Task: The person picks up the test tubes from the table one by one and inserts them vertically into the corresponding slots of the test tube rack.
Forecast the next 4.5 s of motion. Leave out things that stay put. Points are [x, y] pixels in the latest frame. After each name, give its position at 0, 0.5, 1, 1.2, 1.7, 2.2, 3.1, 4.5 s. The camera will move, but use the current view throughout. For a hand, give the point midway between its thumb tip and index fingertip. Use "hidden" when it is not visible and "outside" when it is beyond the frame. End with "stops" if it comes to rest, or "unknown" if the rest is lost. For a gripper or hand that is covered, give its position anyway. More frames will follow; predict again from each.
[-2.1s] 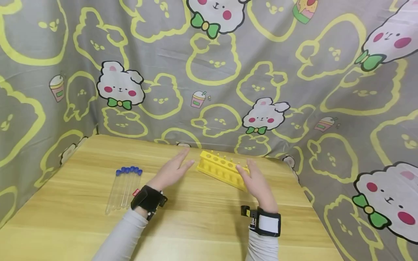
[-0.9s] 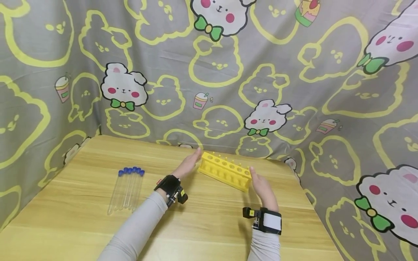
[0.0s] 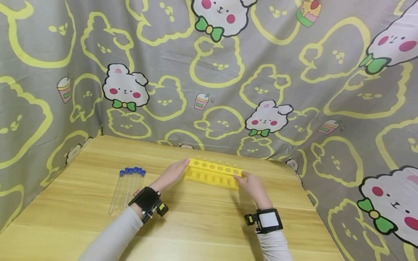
clear test tube with blue cap: [116, 193] [116, 193] [116, 193] [116, 193] [116, 193] [116, 193] [116, 192] [119, 179]
left hand: [193, 159] [190, 165] [189, 168] [189, 168] [169, 155] [129, 155] [118, 185] [124, 170]

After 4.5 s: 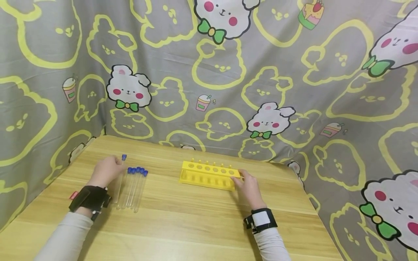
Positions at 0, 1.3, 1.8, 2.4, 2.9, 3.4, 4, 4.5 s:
clear test tube with blue cap: [120, 178] [193, 149] [220, 150] [236, 158] [235, 163] [234, 169] stops
left hand: [126, 169] [200, 140] [228, 141] [244, 150] [242, 157] [240, 163] stops

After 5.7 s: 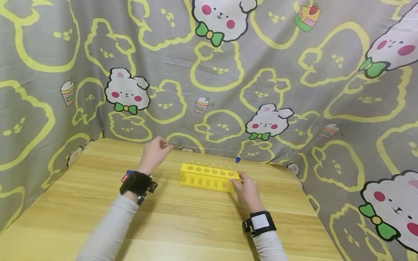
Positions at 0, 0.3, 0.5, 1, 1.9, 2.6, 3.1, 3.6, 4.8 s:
clear test tube with blue cap: [123, 193] [123, 193] [123, 193] [123, 193] [124, 191] [126, 182] [136, 172] [156, 159] [214, 156]
left hand: [174, 145] [150, 151] [140, 161] [128, 178] [132, 181] [132, 170] [141, 158] [161, 145] [221, 145]

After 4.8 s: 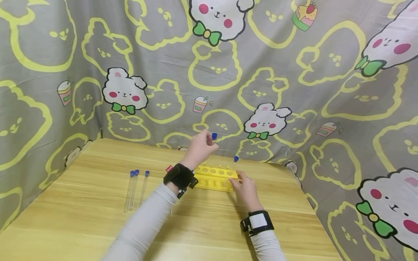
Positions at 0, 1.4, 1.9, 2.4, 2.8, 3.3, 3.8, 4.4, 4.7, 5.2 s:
clear test tube with blue cap: [212, 155] [223, 171] stops
left hand: [219, 144] [229, 162] [229, 164] [230, 163] [225, 160] [189, 150] [137, 163] [130, 180] stops

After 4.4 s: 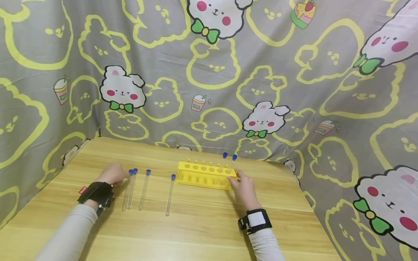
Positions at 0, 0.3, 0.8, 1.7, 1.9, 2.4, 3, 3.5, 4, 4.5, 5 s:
clear test tube with blue cap: [127, 192] [127, 191] [126, 191] [127, 181] [130, 175] [145, 162] [176, 151] [199, 150] [211, 154] [216, 161] [214, 167]
left hand: [128, 179] [130, 180] [130, 181] [130, 168] [134, 162] [148, 149] [180, 139] [203, 140] [216, 145] [222, 151] [220, 158]

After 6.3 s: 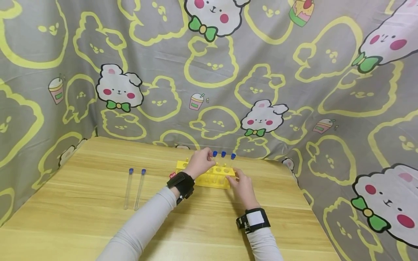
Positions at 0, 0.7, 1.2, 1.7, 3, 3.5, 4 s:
clear test tube with blue cap: [128, 190] [128, 190] [128, 190] [128, 190] [128, 188] [131, 178] [150, 161]
left hand: [218, 160] [207, 155] [169, 155] [136, 172] [134, 177] [137, 165] [155, 149]

